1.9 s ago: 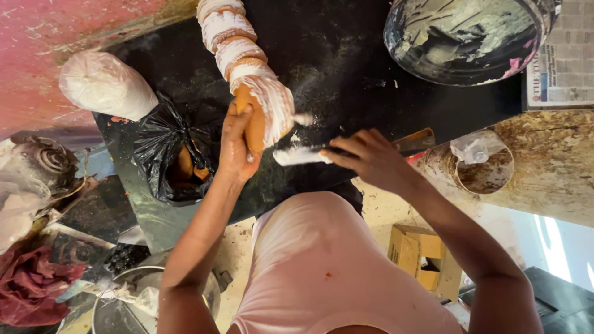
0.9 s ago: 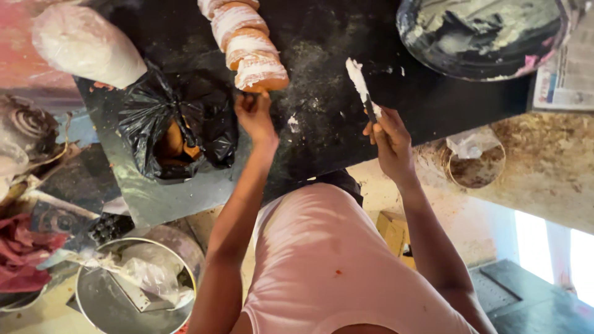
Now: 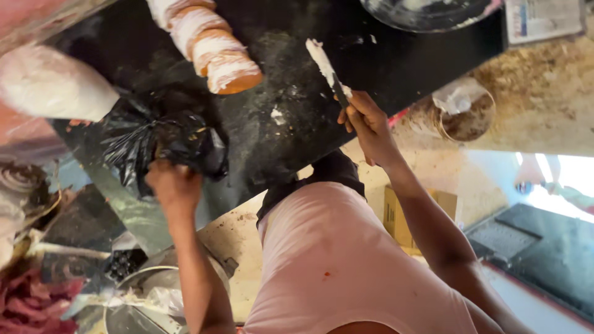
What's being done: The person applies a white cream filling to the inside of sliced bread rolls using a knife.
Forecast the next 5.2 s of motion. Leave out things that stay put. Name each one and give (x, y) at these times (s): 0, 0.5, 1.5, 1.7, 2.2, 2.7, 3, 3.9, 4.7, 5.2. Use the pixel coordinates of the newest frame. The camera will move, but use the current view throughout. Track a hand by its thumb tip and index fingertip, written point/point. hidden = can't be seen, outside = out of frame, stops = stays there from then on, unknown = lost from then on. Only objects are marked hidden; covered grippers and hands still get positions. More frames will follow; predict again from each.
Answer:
knife with wooden handle: (342, 96) (343, 85) (340, 69) (332, 59) (332, 52) (331, 53) (332, 54) (385, 75) (402, 60) (410, 53)
golden sliced bread roll: hidden (117, 182) (306, 84) (291, 77) (299, 81) (303, 84) (308, 84) (287, 89) (268, 83) (277, 76)
left hand: (194, 171)/(180, 159) (136, 189)/(121, 158) (300, 81)/(285, 62) (291, 72)/(270, 51) (297, 82)/(283, 57) (301, 92)/(283, 59) (303, 94)/(289, 61) (280, 83)/(269, 74) (257, 75)/(243, 64) (269, 69)/(259, 59)
right hand: (349, 108)/(340, 97) (338, 92)/(356, 48) (320, 102)/(357, 33) (311, 83)/(338, 29) (310, 77)/(342, 16) (306, 85)/(343, 18) (305, 84)/(350, 20) (373, 74)/(379, 53) (422, 8)/outside outside

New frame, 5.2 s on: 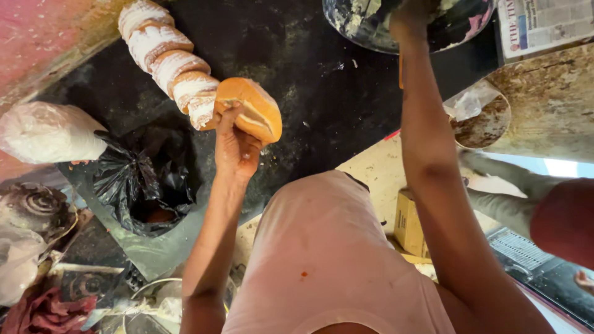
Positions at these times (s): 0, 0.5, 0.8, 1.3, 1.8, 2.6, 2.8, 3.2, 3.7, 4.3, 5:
knife with wooden handle: (402, 60) (356, 115) (302, 131) (298, 136) (271, 133) (324, 123) (336, 121) (358, 117) (258, 173) (232, 183) (253, 185)
golden sliced bread roll: (249, 110) (245, 103) (244, 105) (231, 103) (211, 109) (224, 116) (211, 121) (188, 165) (186, 171) (173, 169) (180, 149)
left hand: (236, 107)/(231, 94) (237, 97)/(215, 87) (234, 106)/(218, 88) (216, 111)/(188, 88) (194, 119)/(175, 96) (209, 124)/(188, 106) (200, 131)/(176, 109) (174, 170)/(154, 161) (171, 179)/(160, 160) (153, 176)/(148, 151) (160, 151)/(153, 133)
right hand: (401, 4)/outside (365, 117)/(352, 103) (311, 138)/(297, 126) (322, 153)/(294, 134) (283, 139)/(272, 119) (404, 13)/outside (420, 35)/(425, 17) (357, 110)/(352, 96) (261, 182)/(252, 169) (248, 195)/(223, 185) (267, 197)/(239, 186)

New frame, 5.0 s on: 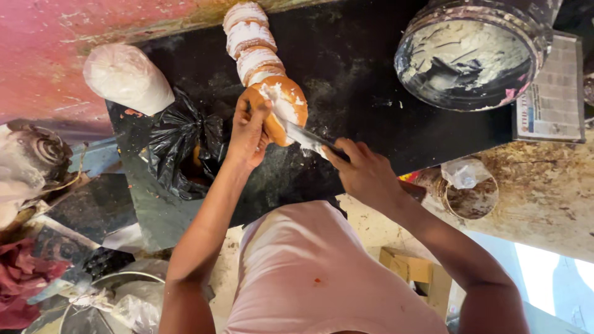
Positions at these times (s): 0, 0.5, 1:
knife with wooden handle: (339, 153) (408, 163) (464, 99)
golden sliced bread roll: (279, 109) (311, 110) (343, 108)
left hand: (268, 103)/(261, 89) (299, 106)/(307, 93) (338, 105)/(337, 95)
right hand: (345, 168)/(327, 150) (406, 170)/(410, 158) (454, 113)/(461, 95)

